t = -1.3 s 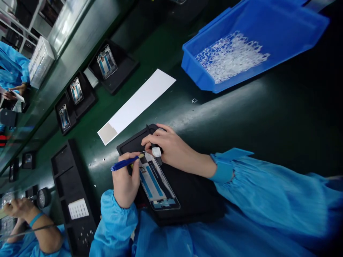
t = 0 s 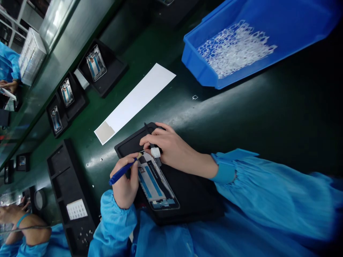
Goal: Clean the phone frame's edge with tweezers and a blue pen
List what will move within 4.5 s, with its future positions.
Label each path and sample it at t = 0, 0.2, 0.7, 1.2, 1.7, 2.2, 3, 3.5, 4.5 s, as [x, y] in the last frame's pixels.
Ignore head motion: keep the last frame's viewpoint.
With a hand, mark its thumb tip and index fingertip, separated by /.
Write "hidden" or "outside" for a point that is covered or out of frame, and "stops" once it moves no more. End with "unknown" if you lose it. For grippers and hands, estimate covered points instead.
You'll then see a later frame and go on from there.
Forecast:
blue pen with pale yellow tip: [125, 169] [125, 169] [129, 174] [130, 167] [131, 162] [130, 165] [120, 168] [120, 158] [151, 168]
black tweezers with white label: [154, 150] [154, 150] [154, 150] [154, 150] [154, 150] [147, 149] [150, 148] stops
left hand: [134, 162]/[135, 161] [135, 162]/[136, 162] [137, 164]/[139, 162] [138, 162]/[140, 159] [139, 159]/[142, 156] [137, 160]/[140, 157] [132, 162]/[132, 161] [129, 157]/[126, 155] [136, 162]/[142, 155]

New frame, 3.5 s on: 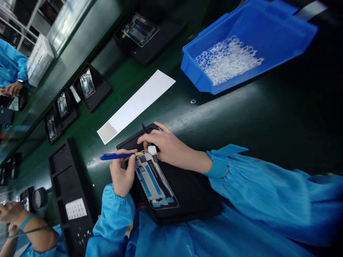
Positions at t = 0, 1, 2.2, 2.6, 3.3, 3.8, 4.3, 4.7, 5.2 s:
blue pen with pale yellow tip: [122, 156] [152, 167] [124, 143] [126, 143] [126, 147] [134, 145] [136, 145] [141, 145] [138, 148]
black tweezers with white label: [151, 148] [153, 149] [120, 118] [119, 118] [158, 145] [159, 143] [158, 144] [161, 145] [157, 151]
left hand: [131, 155]/[129, 153] [138, 161]/[143, 155] [119, 142]/[119, 134] [120, 142]/[121, 135] [129, 149]/[132, 150] [136, 148]/[138, 153] [138, 149]/[139, 152] [139, 150]/[139, 149] [135, 152]/[137, 148]
right hand: [153, 148]/[141, 146] [152, 149]/[140, 147] [112, 123]/[116, 125] [113, 124]/[118, 123] [142, 149]/[149, 152] [143, 147]/[150, 150] [143, 146]/[150, 150] [144, 147]/[151, 150] [143, 152]/[150, 153]

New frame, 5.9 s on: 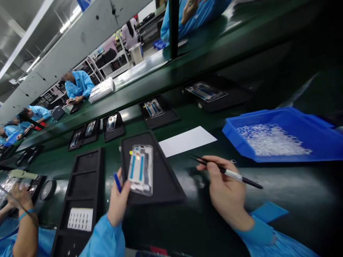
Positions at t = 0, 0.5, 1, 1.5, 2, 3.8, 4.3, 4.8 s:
blue pen with pale yellow tip: [118, 183] [116, 151] [114, 133] [112, 133] hidden [147, 180] [135, 189] [143, 190]
black tweezers with white label: [228, 172] [190, 170] [191, 167] [199, 164] [207, 163] hidden [185, 184] [186, 182]
black tray with phone frame: [147, 170] [138, 137] [132, 119] stops
black tray with phone frame: [113, 125] [113, 125] [113, 125] [111, 126] [182, 225] [184, 220] stops
right hand: [205, 163]/[201, 160] [180, 165]/[176, 165] [181, 162]/[174, 159] [189, 159]/[178, 154] [197, 157]/[193, 149] unknown

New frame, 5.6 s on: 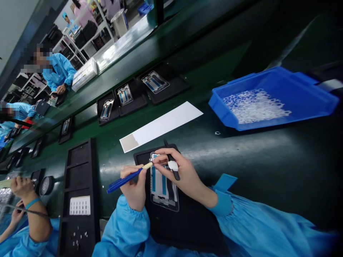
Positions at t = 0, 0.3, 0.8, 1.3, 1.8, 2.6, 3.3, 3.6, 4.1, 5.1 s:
blue pen with pale yellow tip: [130, 177] [131, 175] [135, 163] [128, 165] [128, 168] [143, 163] [150, 163] [150, 159] [134, 156] [137, 155]
black tweezers with white label: [172, 163] [173, 160] [184, 158] [173, 159] [167, 160] [170, 159] [170, 159] [170, 160] [170, 160] [174, 133]
left hand: [142, 168]/[136, 171] [145, 167]/[138, 169] [141, 160]/[137, 162] [135, 161]/[128, 163] [140, 167]/[133, 166] [152, 163]/[148, 161] [159, 162]/[157, 161] [158, 162]/[155, 159] [144, 156]/[142, 156] [134, 152]/[136, 143]
right hand: [156, 163]/[156, 154] [159, 161]/[158, 152] [171, 155]/[173, 145] unknown

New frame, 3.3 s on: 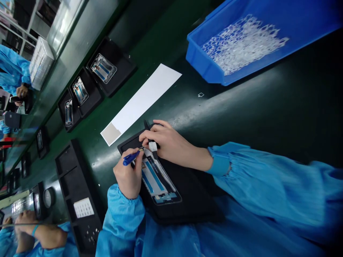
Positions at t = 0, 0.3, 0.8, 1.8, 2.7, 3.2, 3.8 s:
blue pen with pale yellow tip: [132, 157] [131, 151] [113, 155] [121, 147] [128, 142] [127, 143] [132, 142]
black tweezers with white label: [152, 144] [152, 145] [152, 145] [147, 115] [124, 118] [124, 117] [160, 139]
left hand: [140, 153]/[138, 152] [140, 151]/[137, 150] [123, 151]/[120, 152] [116, 145]/[116, 135] [122, 141]/[123, 134] [121, 141]/[123, 133] [136, 145]/[138, 148]
right hand: [153, 142]/[142, 143] [155, 143]/[142, 143] [156, 144]/[142, 144] [132, 118]/[131, 118] [118, 123]/[122, 124] [118, 121]/[122, 122] [144, 143]/[152, 148]

